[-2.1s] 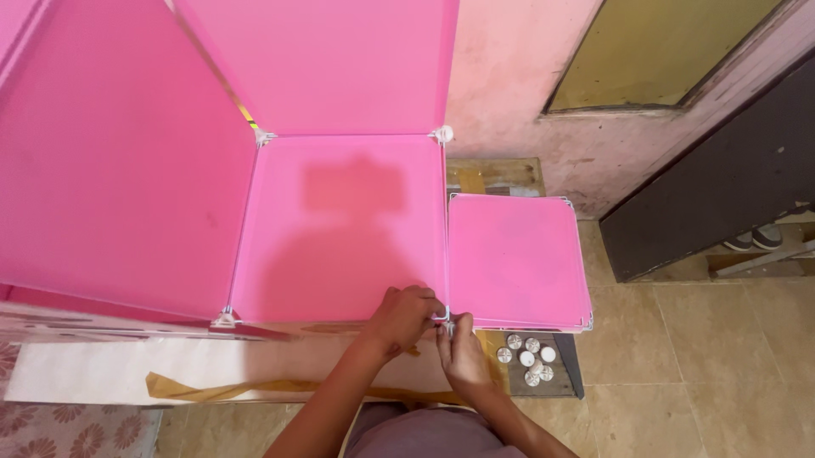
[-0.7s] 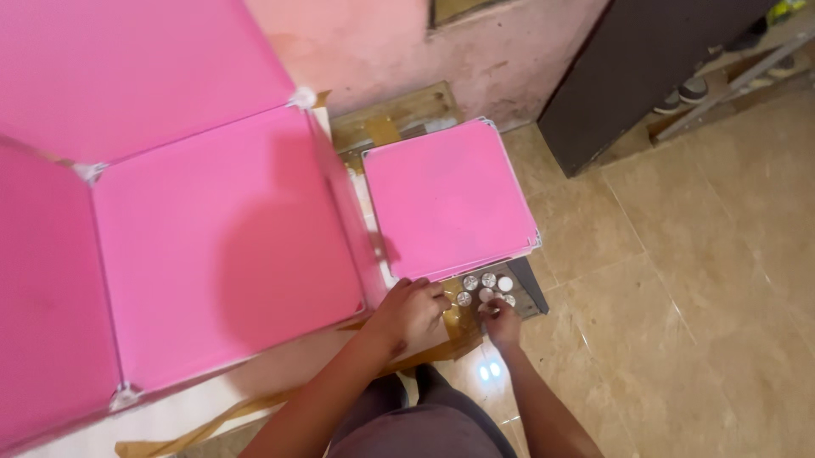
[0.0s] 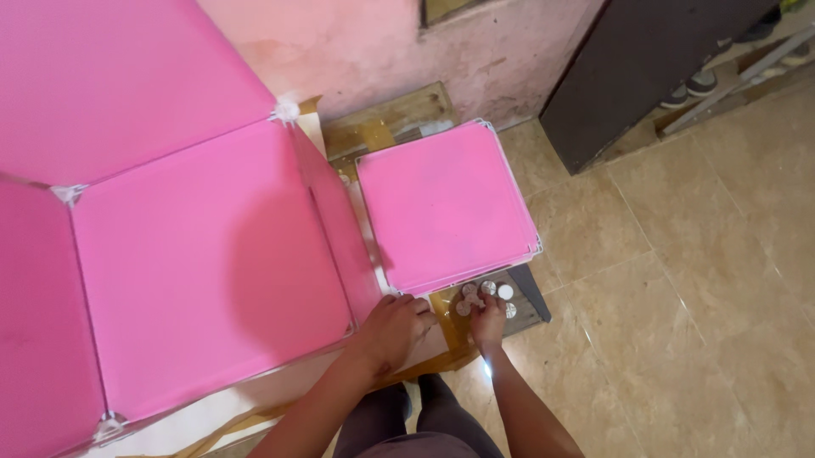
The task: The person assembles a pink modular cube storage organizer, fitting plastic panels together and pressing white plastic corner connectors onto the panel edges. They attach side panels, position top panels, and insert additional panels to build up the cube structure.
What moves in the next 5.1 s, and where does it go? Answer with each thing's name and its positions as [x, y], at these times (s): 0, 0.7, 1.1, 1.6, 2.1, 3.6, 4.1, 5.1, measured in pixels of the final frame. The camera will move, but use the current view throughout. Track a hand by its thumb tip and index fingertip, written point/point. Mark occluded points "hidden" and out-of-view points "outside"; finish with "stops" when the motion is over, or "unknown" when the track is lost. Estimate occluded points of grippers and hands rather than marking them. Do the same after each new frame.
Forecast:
pink square plastic panel: [121, 79] [121, 79] [121, 79] [121, 79] [121, 79] [175, 66] [185, 70] [189, 66]
white round plastic connector: [474, 299] [429, 327] hidden hidden hidden hidden hidden hidden
left hand: [422, 331]/[434, 323] [296, 361]/[285, 336] [292, 361]/[278, 334] [314, 362]/[304, 319] [258, 327]/[247, 308] outside outside outside
right hand: [472, 301]/[477, 291] [333, 293]/[336, 280] [340, 283]/[345, 277] [345, 278]/[344, 269] [291, 289]/[270, 273] outside outside outside

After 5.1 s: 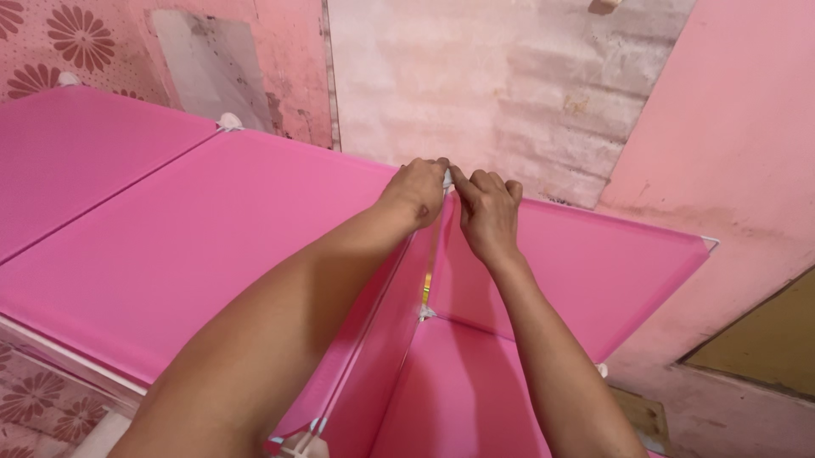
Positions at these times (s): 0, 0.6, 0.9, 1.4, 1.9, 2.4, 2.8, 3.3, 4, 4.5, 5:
pink square plastic panel: [563, 280] [574, 285] [587, 279] [560, 270] [576, 263] [558, 268] [536, 265] [541, 266] [548, 268] [532, 282] [532, 287]
left hand: [430, 192]/[438, 170] [420, 202]/[438, 173] [452, 200]/[473, 154] [498, 215]/[499, 152] [565, 184]/[529, 150] [649, 237]/[639, 201] [725, 249]/[708, 236] [732, 250]/[713, 253] [747, 263]/[735, 267] [713, 249]/[702, 256] [727, 276]/[717, 276]
right hand: [463, 192]/[451, 171] [474, 195]/[468, 185] [506, 187]/[500, 174] [598, 216]/[602, 190] [657, 326]/[677, 320] [615, 351]/[609, 344] [605, 361]/[596, 354] [602, 361]/[590, 360] stops

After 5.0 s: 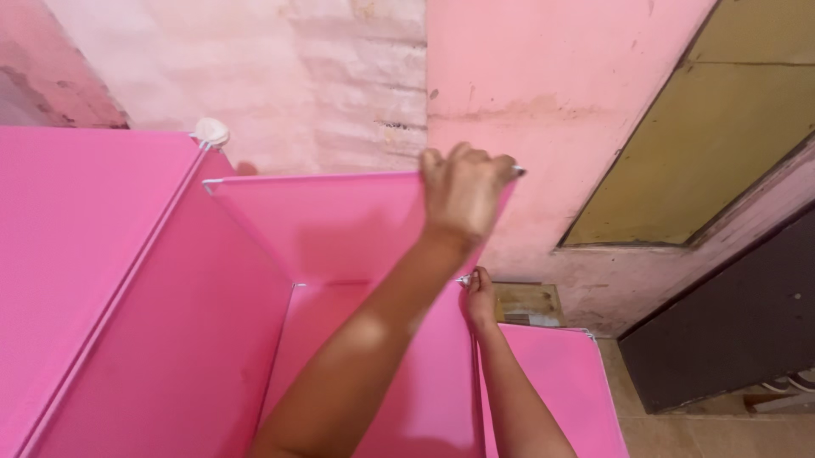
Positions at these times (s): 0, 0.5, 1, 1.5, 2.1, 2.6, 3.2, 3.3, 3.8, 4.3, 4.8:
pink square plastic panel: [363, 229] [368, 237] [364, 226] [395, 241] [354, 280] [369, 360] [417, 373] [441, 339] [485, 267] [526, 326] [562, 369]
left hand: [513, 177]/[508, 178] [526, 184]/[525, 186] [500, 153]/[495, 156] [568, 235]/[571, 228] [512, 206]/[505, 200] [517, 400]/[522, 368] outside/[528, 440] outside/[529, 407] [478, 371]/[463, 321] [432, 347]/[429, 315] [525, 357]/[492, 327]
right hand: [474, 270]/[464, 270] [474, 270]/[465, 269] [474, 270]/[465, 270] [475, 269]/[465, 270] [474, 282]/[474, 272] [551, 341]/[519, 341] [528, 390]/[519, 362] [546, 391]/[542, 357] [485, 425]/[488, 384] [613, 384]/[622, 366] [637, 425]/[643, 418]

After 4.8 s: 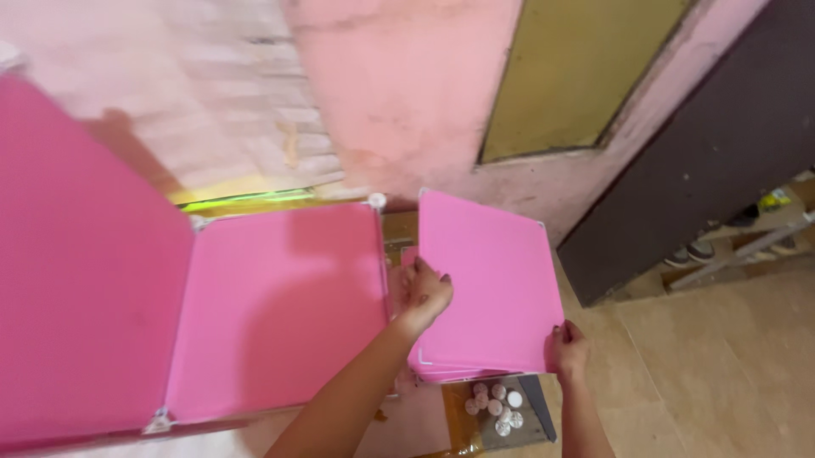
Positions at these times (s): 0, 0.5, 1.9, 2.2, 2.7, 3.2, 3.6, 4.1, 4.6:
pink square plastic panel: [486, 285] [479, 318] [458, 315] stops
left hand: [446, 277]/[414, 257] [402, 312]/[396, 317] [382, 332]/[385, 317] [343, 387]/[338, 363] [345, 402]/[354, 374] [388, 406]/[384, 392] [392, 397]/[384, 384] stops
right hand: [556, 321]/[562, 315] [557, 329]/[559, 316] [409, 331]/[402, 320] [391, 345]/[392, 324] [396, 356]/[394, 334] [400, 351]/[401, 339] [394, 345]/[397, 340] [388, 341]/[393, 339] [384, 337]/[390, 329]

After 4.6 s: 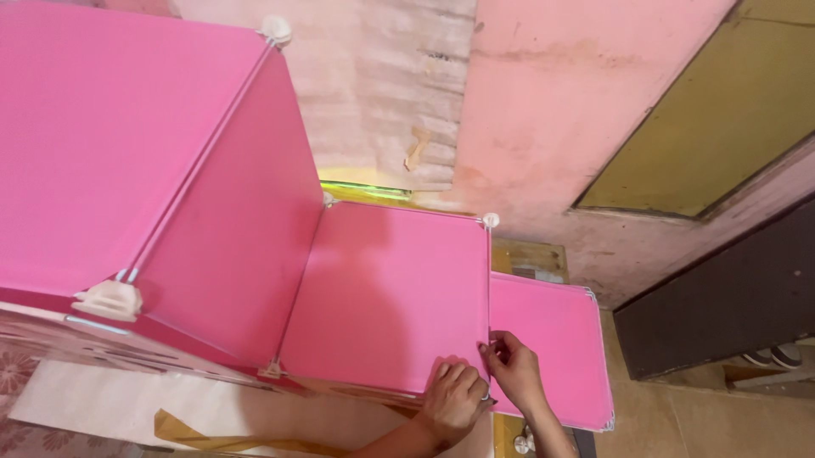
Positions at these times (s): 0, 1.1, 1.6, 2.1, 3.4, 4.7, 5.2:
pink square plastic panel: [395, 296] [402, 300] [404, 301] [407, 297] [413, 299] [423, 304] [410, 289]
left hand: [493, 406]/[484, 391] [486, 400]/[483, 392] [497, 420]/[482, 404] [320, 364]/[310, 356] [275, 374]/[265, 365] [273, 375]/[263, 371] [273, 375]/[264, 372]
right hand: [484, 347]/[488, 341] [488, 358]/[488, 348] [486, 352]/[491, 344] [484, 344]/[494, 338] [498, 319]/[502, 325] [509, 351]/[512, 356] [504, 314]/[504, 321]

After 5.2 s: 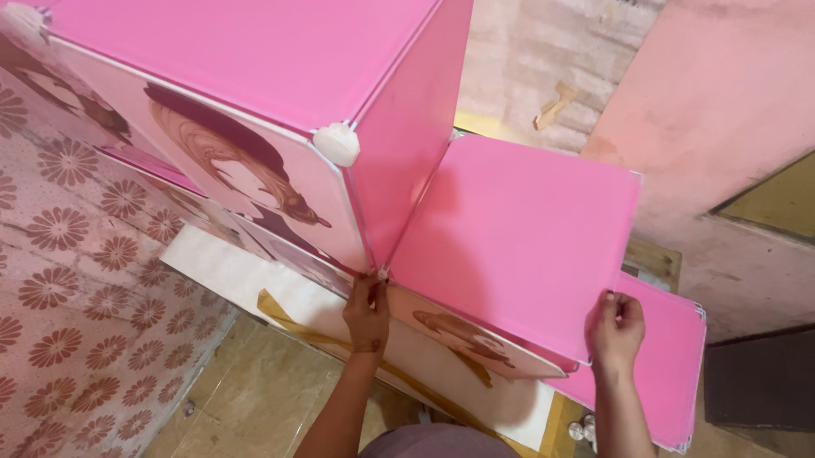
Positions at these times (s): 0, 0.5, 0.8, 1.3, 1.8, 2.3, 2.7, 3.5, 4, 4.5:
pink square plastic panel: [520, 244] [538, 280] [619, 292] [575, 290] [594, 292] [652, 332] [655, 336] [634, 339] stops
left hand: [381, 284]/[375, 278] [382, 280]/[376, 274] [382, 284]/[373, 274] [456, 270]/[453, 252] [495, 268]/[506, 255] [583, 323]/[594, 296] [602, 342]/[587, 312] [596, 349]/[584, 340] [634, 299]/[641, 292] [600, 219]/[605, 202]
right hand: [610, 293]/[605, 300] [601, 364]/[596, 369] [656, 384]/[646, 387] [644, 375]/[632, 374] [651, 396]/[655, 386] [702, 413]/[700, 407] [719, 408]/[719, 398] [700, 392]/[710, 383] [604, 341]/[594, 331] [576, 283]/[593, 266]

